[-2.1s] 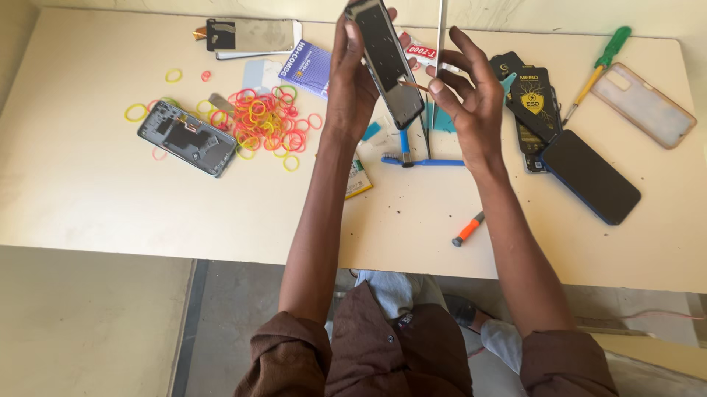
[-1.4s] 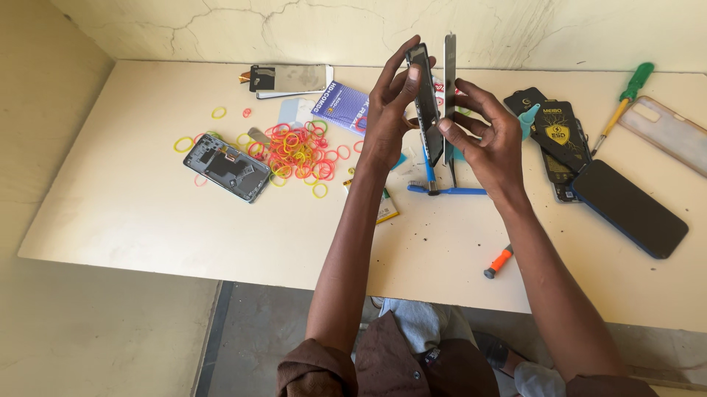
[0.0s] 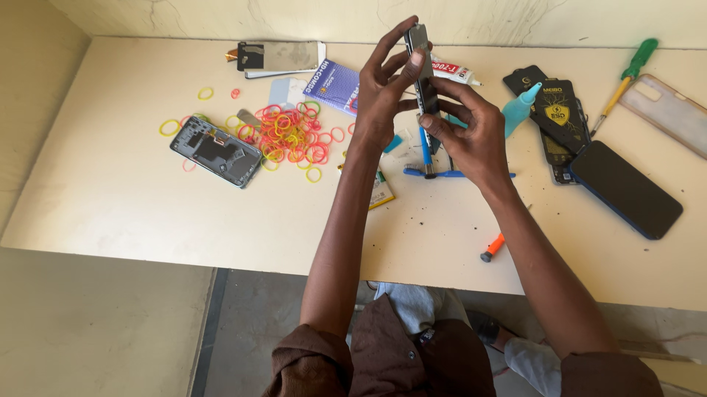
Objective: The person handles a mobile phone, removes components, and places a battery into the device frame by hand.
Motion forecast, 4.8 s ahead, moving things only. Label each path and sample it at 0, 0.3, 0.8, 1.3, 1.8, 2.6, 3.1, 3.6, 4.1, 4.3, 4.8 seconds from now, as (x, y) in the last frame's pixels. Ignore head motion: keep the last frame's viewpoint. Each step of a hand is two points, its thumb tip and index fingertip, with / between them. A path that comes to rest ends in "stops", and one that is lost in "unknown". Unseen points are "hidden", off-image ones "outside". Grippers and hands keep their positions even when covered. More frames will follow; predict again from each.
phone frame with circuit board: (423, 77) (422, 85) (428, 94) (417, 84) (404, 96) (476, 82) (483, 78) (482, 93) (494, 110) (480, 109) (498, 117)
black JK Real display panel: (423, 66) (424, 79) (428, 94) (417, 84) (404, 96) (476, 82) (481, 91) (481, 100) (489, 125) (481, 118) (493, 126)
left hand: (422, 56)/(409, 22) (422, 67)/(414, 39) (382, 55)/(414, 61) (391, 61)/(387, 42) (375, 61)/(378, 52) (426, 73)/(403, 35) (453, 85)/(440, 68) (454, 113)/(450, 59) (477, 131)/(464, 114) (469, 123)/(456, 112) (486, 121)/(493, 96)
right hand: (419, 120)/(433, 82) (416, 127)/(430, 87) (420, 130)/(436, 91) (439, 107)/(450, 74) (428, 129)/(429, 103) (514, 80)/(550, 33) (521, 92)/(541, 71) (518, 95)/(542, 68) (514, 136)/(529, 95) (504, 135)/(527, 88) (494, 128)/(514, 109)

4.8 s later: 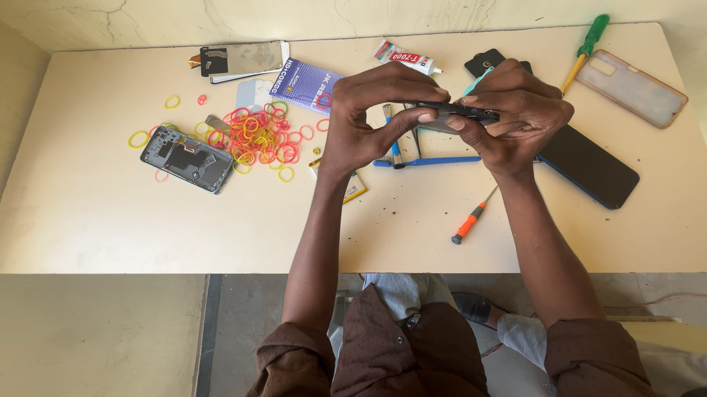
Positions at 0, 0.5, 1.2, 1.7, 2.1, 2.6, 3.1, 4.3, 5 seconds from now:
phone frame with circuit board: (451, 111) (442, 100) (440, 90) (452, 61) (444, 92) (443, 94) (439, 88) (460, 71) (467, 72)
black JK Real display panel: (447, 120) (439, 105) (440, 93) (449, 63) hidden hidden hidden hidden hidden
left hand: (439, 116)/(440, 92) (418, 98)/(413, 85) (413, 96)/(404, 63) (429, 70)/(421, 50) (397, 59)/(462, 57) (412, 64)/(447, 75) (414, 61)/(441, 85) (434, 80)/(452, 62) (437, 94)/(460, 69)
right hand: (450, 121)/(468, 102) (435, 132)/(458, 92) (451, 102)/(475, 86) (456, 91)/(477, 80) (462, 68)/(461, 52) (441, 79)/(448, 68) (447, 84)/(455, 80) (455, 81)/(466, 73) (460, 88)/(471, 81)

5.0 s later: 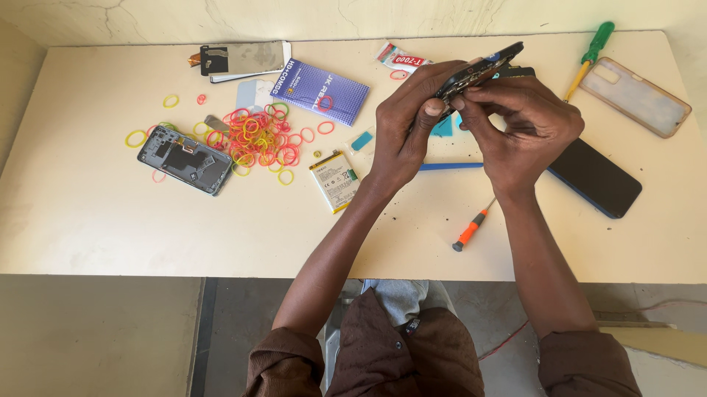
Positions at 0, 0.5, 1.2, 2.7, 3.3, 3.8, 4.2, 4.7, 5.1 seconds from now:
phone frame with circuit board: (470, 79) (475, 82) (473, 94) (467, 96) (463, 98) (453, 104) (443, 105) (348, 77) (357, 79)
white and yellow phone battery: (337, 182) (337, 182) (337, 182) (337, 182) (337, 182) (337, 182) (337, 182) (337, 182) (336, 207)
left hand: (440, 102)/(463, 75) (449, 102)/(464, 81) (447, 92)/(461, 93) (440, 119)/(442, 45) (440, 99)/(433, 53) (437, 92)/(427, 64) (428, 87)/(421, 68) (323, 65)/(306, 56) (324, 67)/(309, 45)
right hand: (463, 95)/(474, 88) (463, 100)/(481, 98) (459, 104)/(507, 55) (472, 77)/(508, 28) (462, 82)/(496, 39) (450, 90)/(482, 48) (445, 91)/(473, 45) (377, 168)/(377, 151) (344, 216)/(358, 177)

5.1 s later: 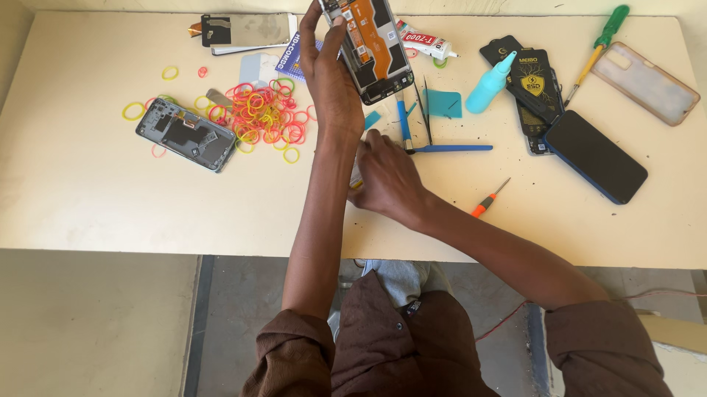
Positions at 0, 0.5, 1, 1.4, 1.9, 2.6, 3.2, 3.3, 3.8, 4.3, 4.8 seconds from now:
phone frame with circuit board: (371, 42) (373, 41) (366, 36) (381, 46) (396, 43) (407, 56) (422, 55) (430, 56) (446, 43) (456, 45) (454, 45)
white and yellow phone battery: (356, 171) (367, 164) (411, 113) (472, 64) (476, 49) (457, 57) (468, 65) (476, 70) (474, 69) (478, 66) (483, 63)
blue toothbrush: (441, 148) (449, 154) (458, 152) stops
left hand: (338, 26)/(322, 1) (339, 24)/(327, 2) (344, 23)/outside (373, 25)/(375, 10) (352, 28)/(380, 11) (384, 43)/(386, 17) (438, 79)/(418, 26) (448, 83)/(428, 20) (450, 83)/(437, 20) (442, 88)/(453, 17) (447, 88)/(447, 18)
right hand: (349, 189)/(365, 150) (358, 186)/(368, 143) (395, 122)/(395, 104) (427, 89)/(450, 50) (432, 82)/(474, 24) (430, 92)/(444, 52) (441, 63)/(443, 46) (436, 63)/(437, 44) (441, 63)/(444, 56) (456, 59)/(454, 65) (451, 61)/(453, 62)

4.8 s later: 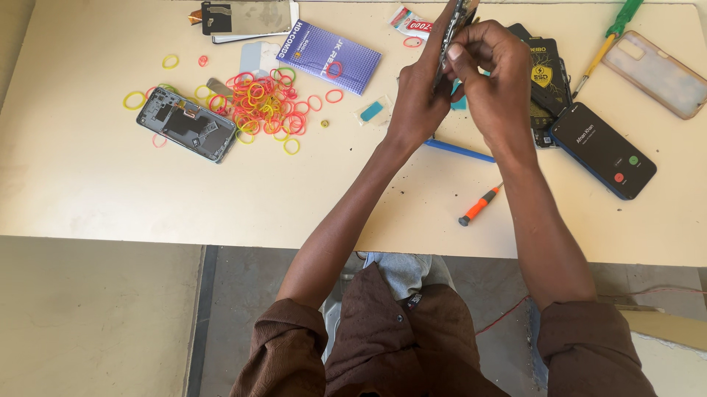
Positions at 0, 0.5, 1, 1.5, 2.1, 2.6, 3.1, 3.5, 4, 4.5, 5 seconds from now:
phone frame with circuit board: (454, 31) (436, 31) (435, 35) (436, 36) (438, 40) (460, 45) (468, 48) (452, 48) (407, 55) (399, 68) (514, 135)
white and yellow phone battery: (464, 52) (464, 50) (495, 17) (448, 44) (443, 39) (461, 61) (471, 64) (454, 57) (421, 66) (408, 73) hidden
left hand: (447, 76)/(447, 2) (451, 60)/(417, 5) (409, 30)/outside (409, 33)/outside (410, 31)/(437, 5) (444, 40)/(447, 8) (460, 48)/(458, 11) (430, 36)/(434, 5) (375, 46)/(396, 15) (365, 43)/(372, 40) (516, 87)/(509, 78)
right hand: (450, 48)/(452, 48) (458, 39)/(461, 18) (472, 56)/(501, 11) (434, 83)/(452, 37) (431, 77)/(447, 37) (492, 19)/outside (506, 17)/(505, 7) (492, 18)/(489, 1) (451, 86)/(432, 63) (424, 87)/(415, 88) (643, 148)/(640, 142)

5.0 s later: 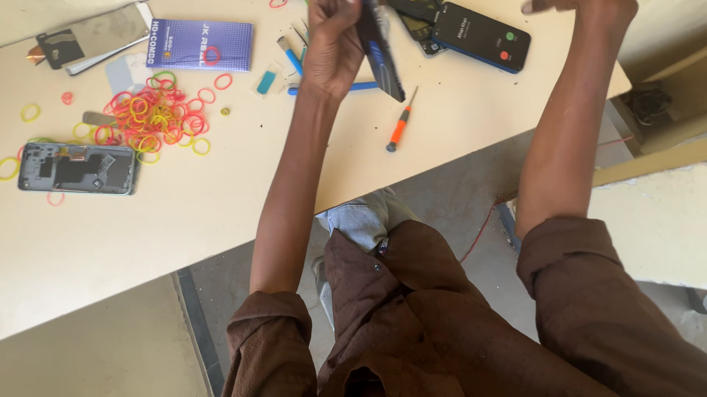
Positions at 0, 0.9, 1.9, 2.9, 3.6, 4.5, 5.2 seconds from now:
phone frame with circuit board: (380, 46) (417, 47) (294, 39) (226, 43) (248, 34) (254, 42) (259, 48)
black JK Real display panel: (377, 49) (413, 46) hidden (223, 47) (247, 35) (253, 42) (258, 48)
black smartphone with blue edges: (481, 37) (481, 37) (480, 36) (200, 57) stops
left hand: outside (408, 12)/outside (263, 1)/outside (194, 20)/outside (228, 7)/outside (232, 14)/(228, 1) (240, 17)/(236, 10)
right hand: (505, 19)/(503, 16) (508, 27)/(513, 21) (500, 82)/(498, 19) (248, 25)/(234, 11) (253, 11)/(251, 9) (257, 18)/(257, 15) (258, 21)/(257, 18)

